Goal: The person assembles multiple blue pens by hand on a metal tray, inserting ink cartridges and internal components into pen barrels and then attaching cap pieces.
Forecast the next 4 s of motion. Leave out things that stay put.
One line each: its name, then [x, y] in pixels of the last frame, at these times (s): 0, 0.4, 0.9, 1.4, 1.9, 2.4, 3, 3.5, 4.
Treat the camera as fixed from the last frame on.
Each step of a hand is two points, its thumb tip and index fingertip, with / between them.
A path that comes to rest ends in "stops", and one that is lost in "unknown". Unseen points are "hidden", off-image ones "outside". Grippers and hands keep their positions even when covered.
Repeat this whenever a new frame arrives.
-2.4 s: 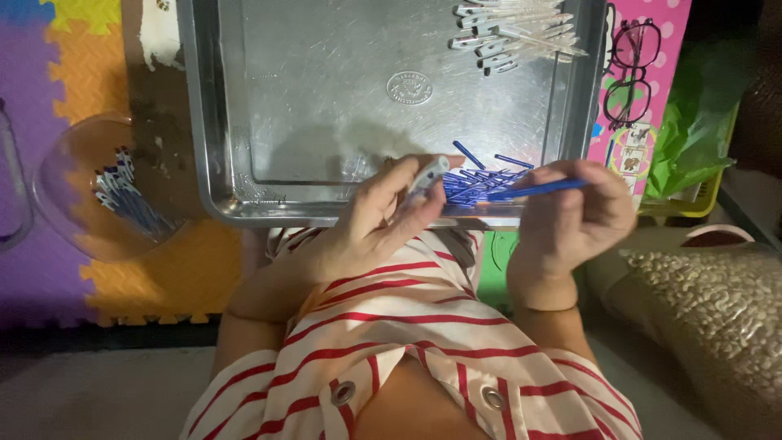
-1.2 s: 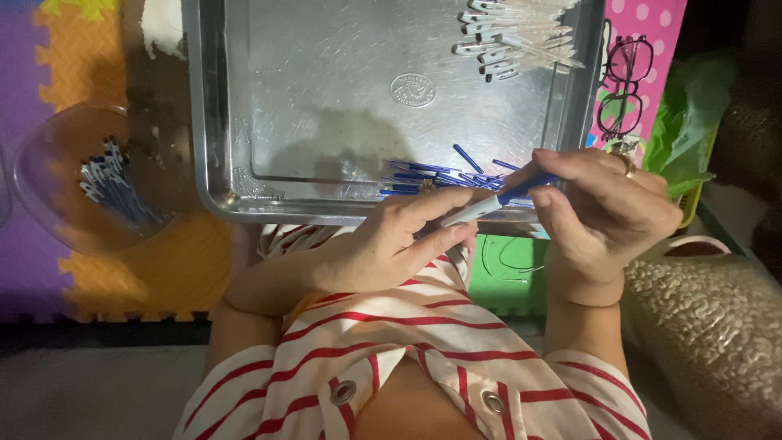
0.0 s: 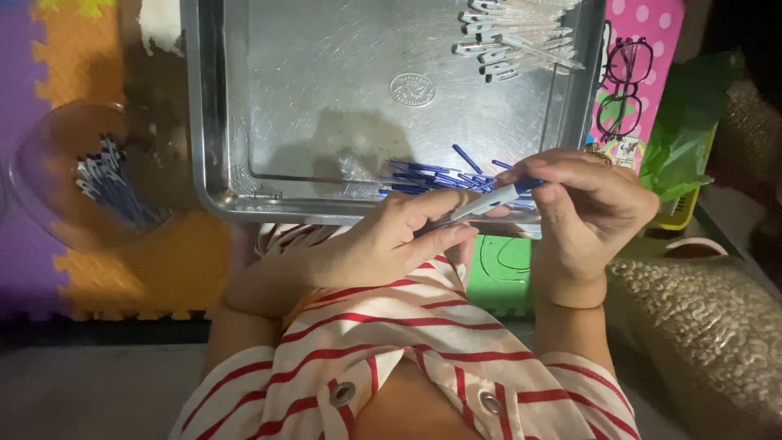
clear pen barrel with white clip: [474, 208] [480, 209] [480, 214] [490, 214] [488, 211] [491, 211] [495, 212] stops
blue ink cartridge: [513, 191] [511, 198] [510, 202] [517, 203] [517, 200] [513, 202] [516, 205] [525, 200] [527, 201]
left hand: [469, 232]/[502, 206] [466, 233]/[503, 209] [470, 235]/[505, 208] [478, 236]/[515, 220] [480, 237]/[517, 217] [479, 232]/[508, 210] [484, 239]/[501, 233] [480, 236]/[504, 229] [481, 234]/[508, 220]
right hand: [538, 182]/[530, 170] [545, 190]/[538, 180] [540, 196]/[541, 183] [562, 192]/[550, 179] [570, 187]/[554, 175] [554, 180]/[551, 179] [565, 185]/[574, 195] [578, 183]/[564, 174] [570, 198]/[555, 177]

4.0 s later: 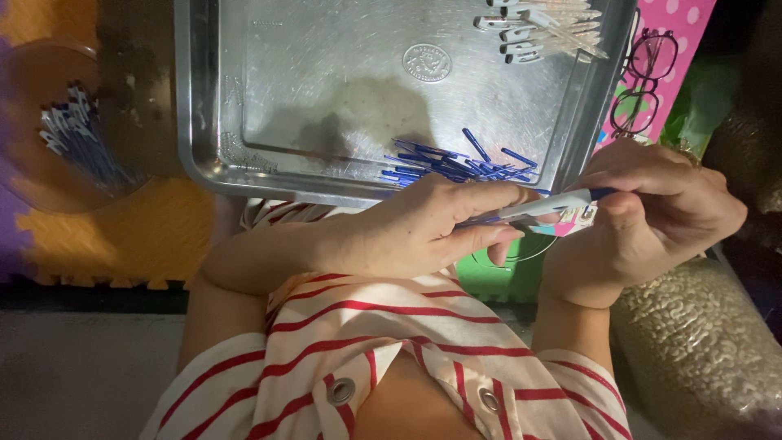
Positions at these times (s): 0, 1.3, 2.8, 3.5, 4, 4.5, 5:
clear pen barrel with white clip: [532, 209] [559, 158] [30, 124] hidden hidden hidden hidden
blue ink cartridge: [562, 202] [597, 146] hidden hidden hidden hidden hidden
left hand: [510, 234]/[540, 221] [448, 208]/[459, 155] [33, 122]/outside [41, 21]/[70, 43] [270, 38]/[268, 18] [327, 109]/[346, 92] [365, 140]/[365, 113]
right hand: [613, 203]/[591, 177] [556, 165]/[547, 122] [605, 179]/[620, 144] [469, 168]/[461, 156] [471, 167]/[473, 161] [495, 163]/[495, 154] [571, 42]/[568, 31]

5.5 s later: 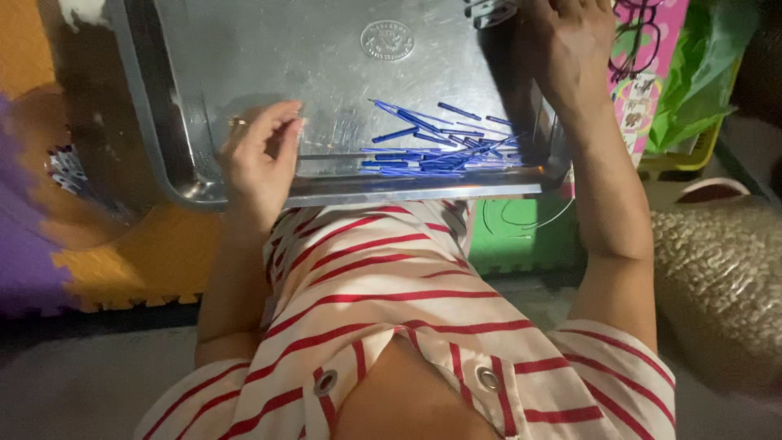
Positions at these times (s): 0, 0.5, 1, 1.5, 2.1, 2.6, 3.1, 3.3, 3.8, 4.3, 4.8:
clear pen barrel with white clip: hidden [498, 92] [498, 92] [498, 92] [498, 92] [498, 88] [291, 100] [332, 181] [353, 189] [354, 180] [361, 168]
blue ink cartridge: hidden hidden [401, 167] [401, 181] [410, 204] [629, 167] [545, 164] [511, 169] [464, 172] [464, 163] [465, 159]
left hand: [299, 125]/[295, 107] [287, 129]/[283, 113] [350, 178]/[350, 161] [347, 189]/[350, 173] [394, 214]/[394, 194] [439, 70]/[467, 56] [307, 113]/[316, 73] [351, 185]/[359, 161] [379, 197]/[392, 175] [375, 184]/[391, 170] [380, 177]/[399, 149]

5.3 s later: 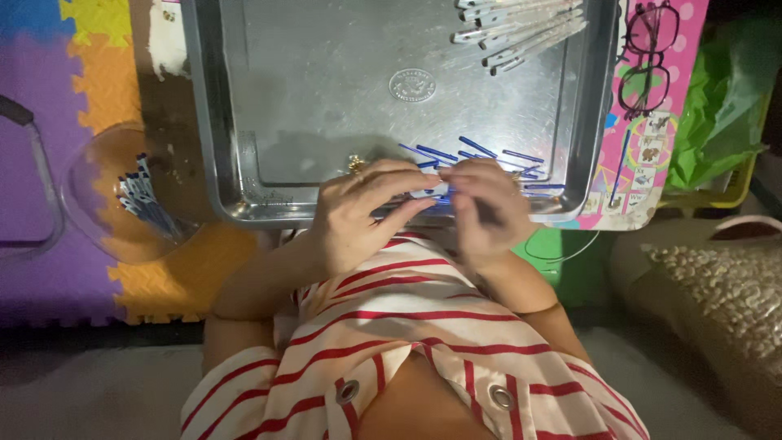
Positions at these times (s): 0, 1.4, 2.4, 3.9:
clear pen barrel with white clip: [413, 193] [412, 215] [380, 203] [454, 189]
blue ink cartridge: [452, 189] [471, 192] [460, 202] [500, 164]
left hand: [431, 200]/[439, 180] [437, 221]/[438, 193] [426, 199]/[430, 193] [475, 211]/[503, 211]
right hand: [454, 196]/[458, 181] [484, 189]/[499, 155] [490, 211]/[496, 196] [519, 155]/[524, 134]

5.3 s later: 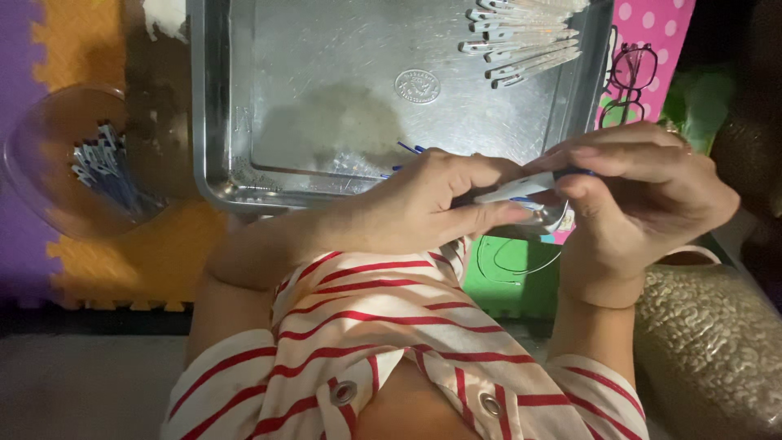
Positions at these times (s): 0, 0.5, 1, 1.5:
left hand: [516, 221]/[530, 204] [493, 232]/[536, 240] [495, 232]/[541, 240] [499, 231]/[546, 239]
right hand: [560, 169]/[578, 155] [569, 171]/[576, 158] [582, 186]/[574, 152] [583, 169]/[568, 155]

